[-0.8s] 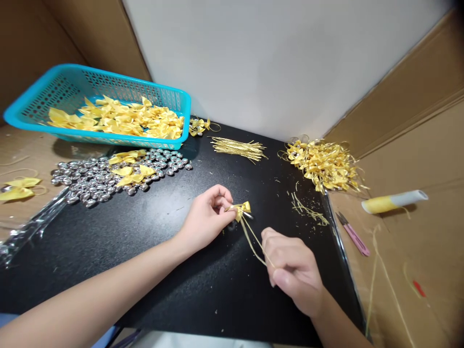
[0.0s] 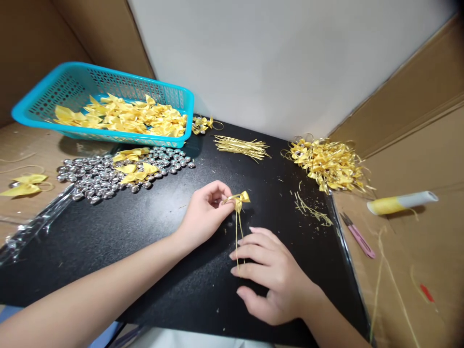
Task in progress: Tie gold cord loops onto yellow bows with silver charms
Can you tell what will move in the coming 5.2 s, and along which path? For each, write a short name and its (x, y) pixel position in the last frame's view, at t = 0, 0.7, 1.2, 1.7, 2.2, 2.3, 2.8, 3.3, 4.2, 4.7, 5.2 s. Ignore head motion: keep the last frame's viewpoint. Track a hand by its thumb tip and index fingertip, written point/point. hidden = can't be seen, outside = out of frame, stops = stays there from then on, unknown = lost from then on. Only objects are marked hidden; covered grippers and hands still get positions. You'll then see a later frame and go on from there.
yellow bow with silver charm and gold cord loop: (239, 201) (242, 201) (253, 217) (254, 228) stops
left hand: (236, 204)/(230, 202) (238, 204)/(229, 206) (249, 222)/(238, 216) (253, 229)/(245, 226) (251, 231)/(247, 232) stops
right hand: (243, 289)/(236, 283) (254, 232)/(254, 226) (254, 229)/(249, 232) (262, 223)/(261, 225) (262, 221)/(262, 222) (261, 221)/(262, 222) (260, 221)/(262, 223) (261, 220)/(263, 222) (261, 220)/(263, 222) (258, 223)/(261, 224) (262, 221)/(265, 221)

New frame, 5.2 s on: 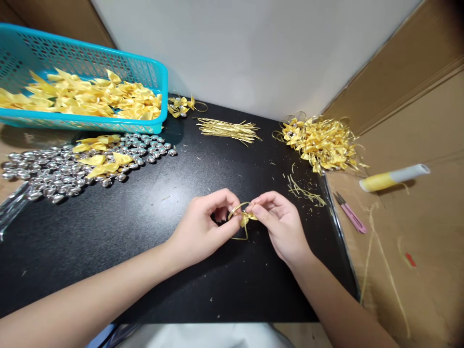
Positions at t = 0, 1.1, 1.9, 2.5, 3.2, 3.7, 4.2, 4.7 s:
yellow bow with silver charm and gold cord loop: (246, 217) (149, 171) (246, 219) (244, 212) (245, 218) (242, 216) (247, 228) (249, 235)
left hand: (241, 216)/(237, 221) (172, 169)/(184, 173) (248, 214)/(244, 194) (241, 213)/(231, 203) (245, 219)/(237, 218) (232, 219)/(230, 219) (236, 230)/(237, 236) (240, 233)/(242, 237)
right hand: (251, 207)/(255, 207) (237, 230)/(238, 235) (243, 225)/(249, 231) (250, 227)/(251, 239) (255, 233)/(259, 246) (267, 209)/(257, 222) (245, 214)/(242, 224) (242, 221)/(243, 226)

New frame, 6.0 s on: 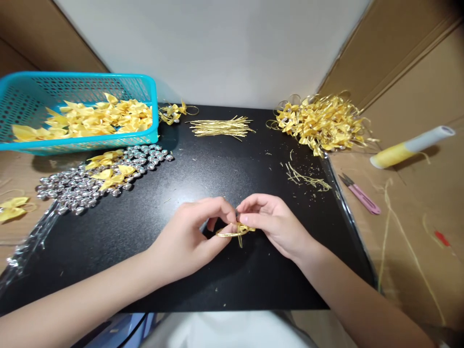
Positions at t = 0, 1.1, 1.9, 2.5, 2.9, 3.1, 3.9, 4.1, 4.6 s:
yellow bow with silver charm and gold cord loop: (241, 230) (238, 225) stops
left hand: (232, 227)/(233, 232) (230, 225)/(236, 226) (229, 225)/(232, 229) (235, 220)/(228, 222) (233, 222)/(229, 220) (234, 221)/(228, 218) stops
right hand: (237, 221)/(239, 211) (248, 224)/(245, 232) (245, 222)/(242, 231) (240, 215)/(244, 219) (239, 209)/(243, 211) (240, 210)/(245, 212) (239, 213)/(243, 217) (238, 213)/(243, 217) (235, 214)/(243, 218)

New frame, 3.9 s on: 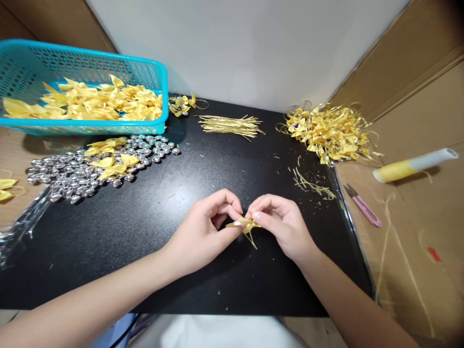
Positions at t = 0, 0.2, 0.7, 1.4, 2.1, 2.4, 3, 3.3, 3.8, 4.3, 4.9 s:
yellow bow with silver charm and gold cord loop: (248, 224) (247, 223) (246, 225) (250, 222) (251, 218) (246, 209) (243, 210) (244, 210) (245, 209) (241, 212) (240, 209)
left hand: (244, 224)/(238, 220) (245, 222)/(238, 218) (244, 223)/(239, 217) (247, 222)/(239, 217) (249, 219)/(236, 211) (245, 213)/(233, 207) (244, 212)/(232, 208) (242, 211)/(230, 207) (240, 211)/(233, 210) (233, 217)/(241, 219) (232, 214)/(236, 218)
right hand: (250, 216)/(254, 220) (250, 216)/(254, 220) (247, 217)/(253, 221) (248, 209)/(247, 218) (264, 198)/(269, 196) (246, 217)/(249, 226) (244, 217)/(250, 229) (246, 226)/(251, 241) (254, 227)/(253, 245) (245, 222)/(250, 240) (243, 220)/(248, 238)

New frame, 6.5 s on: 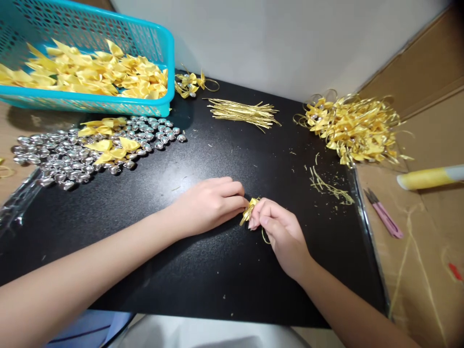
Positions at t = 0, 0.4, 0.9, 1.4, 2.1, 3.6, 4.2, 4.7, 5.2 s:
yellow bow with silver charm and gold cord loop: (249, 210) (251, 211) (249, 210) (250, 208) (259, 211) (250, 212) (253, 212) (251, 208) (248, 207)
left hand: (245, 208)/(244, 210) (248, 210)/(243, 213) (247, 205)/(240, 211) (247, 208)/(238, 210) (245, 205)/(239, 207) (237, 211)/(233, 218) (238, 209)/(236, 215) (240, 210)/(239, 216) (238, 208)/(235, 213)
right hand: (258, 217)/(262, 235) (260, 213)/(264, 233) (261, 213)/(264, 234) (263, 211)/(268, 232) (268, 212)/(273, 233) (275, 200)/(281, 215) (271, 218)/(267, 222) (255, 211)/(255, 219) (251, 210)/(252, 218)

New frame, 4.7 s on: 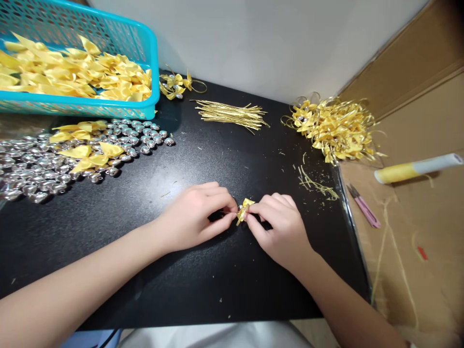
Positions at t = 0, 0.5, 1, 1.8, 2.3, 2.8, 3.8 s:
yellow bow with silver charm and gold cord loop: (244, 210) (241, 209) (240, 206) (246, 217) (245, 225) (244, 218) (241, 218)
left hand: (233, 213)/(232, 218) (231, 211)/(229, 215) (229, 211)/(228, 216) (235, 221)/(234, 218) (245, 213)/(242, 217) (241, 209)/(238, 213) (239, 209)/(236, 213)
right hand: (248, 212)/(249, 220) (244, 212)/(246, 219) (246, 211)/(246, 220) (254, 218)/(253, 227) (251, 218)/(251, 229) (258, 218)/(257, 226) (246, 216)/(245, 223)

